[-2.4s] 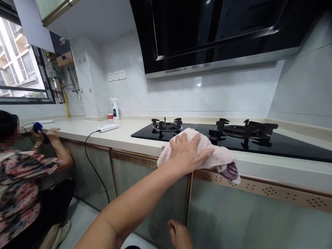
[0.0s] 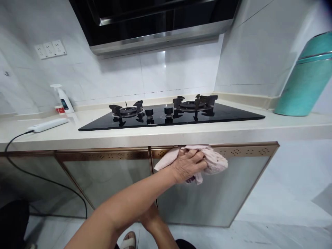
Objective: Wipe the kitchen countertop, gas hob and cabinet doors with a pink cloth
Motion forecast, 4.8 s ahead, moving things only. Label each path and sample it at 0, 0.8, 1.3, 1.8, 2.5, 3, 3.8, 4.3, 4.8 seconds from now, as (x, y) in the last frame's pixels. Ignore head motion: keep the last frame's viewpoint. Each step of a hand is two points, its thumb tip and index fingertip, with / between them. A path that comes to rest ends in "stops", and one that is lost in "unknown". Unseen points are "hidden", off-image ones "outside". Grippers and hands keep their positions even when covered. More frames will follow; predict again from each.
pink cloth: (197, 160) (142, 198) (153, 198) (187, 183) (240, 158) (240, 161) (209, 193) (196, 206) (225, 161)
left hand: (199, 167)/(203, 165) (138, 198)/(138, 188) (147, 203)/(150, 197) (139, 161)/(134, 150) (139, 163)/(134, 149) (140, 164)/(134, 150) (141, 166)/(131, 155) (143, 167)/(132, 154) (142, 168)/(133, 155)
right hand: (138, 206)/(133, 202) (162, 191)/(159, 193) (156, 195)/(154, 189) unknown

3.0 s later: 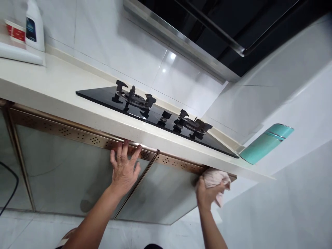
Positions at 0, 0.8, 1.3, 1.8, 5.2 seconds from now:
pink cloth: (216, 182) (180, 200) (162, 209) (206, 179) (130, 157)
left hand: (136, 162)/(140, 146) (135, 164)/(135, 150) (136, 165)/(135, 150) (135, 167)/(136, 151) (111, 172)/(109, 162)

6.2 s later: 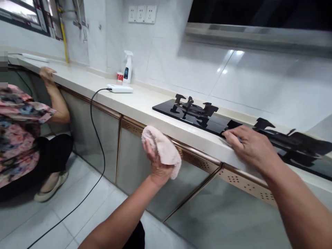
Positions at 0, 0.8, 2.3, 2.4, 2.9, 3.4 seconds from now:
pink cloth: (162, 149) (150, 140) (151, 165) (160, 171) (178, 123) (181, 125)
left hand: (180, 161)/(163, 143) (162, 150)/(161, 143) (152, 155)/(152, 151) (160, 155)/(160, 151) (177, 110)/(184, 104) (187, 133)/(188, 112)

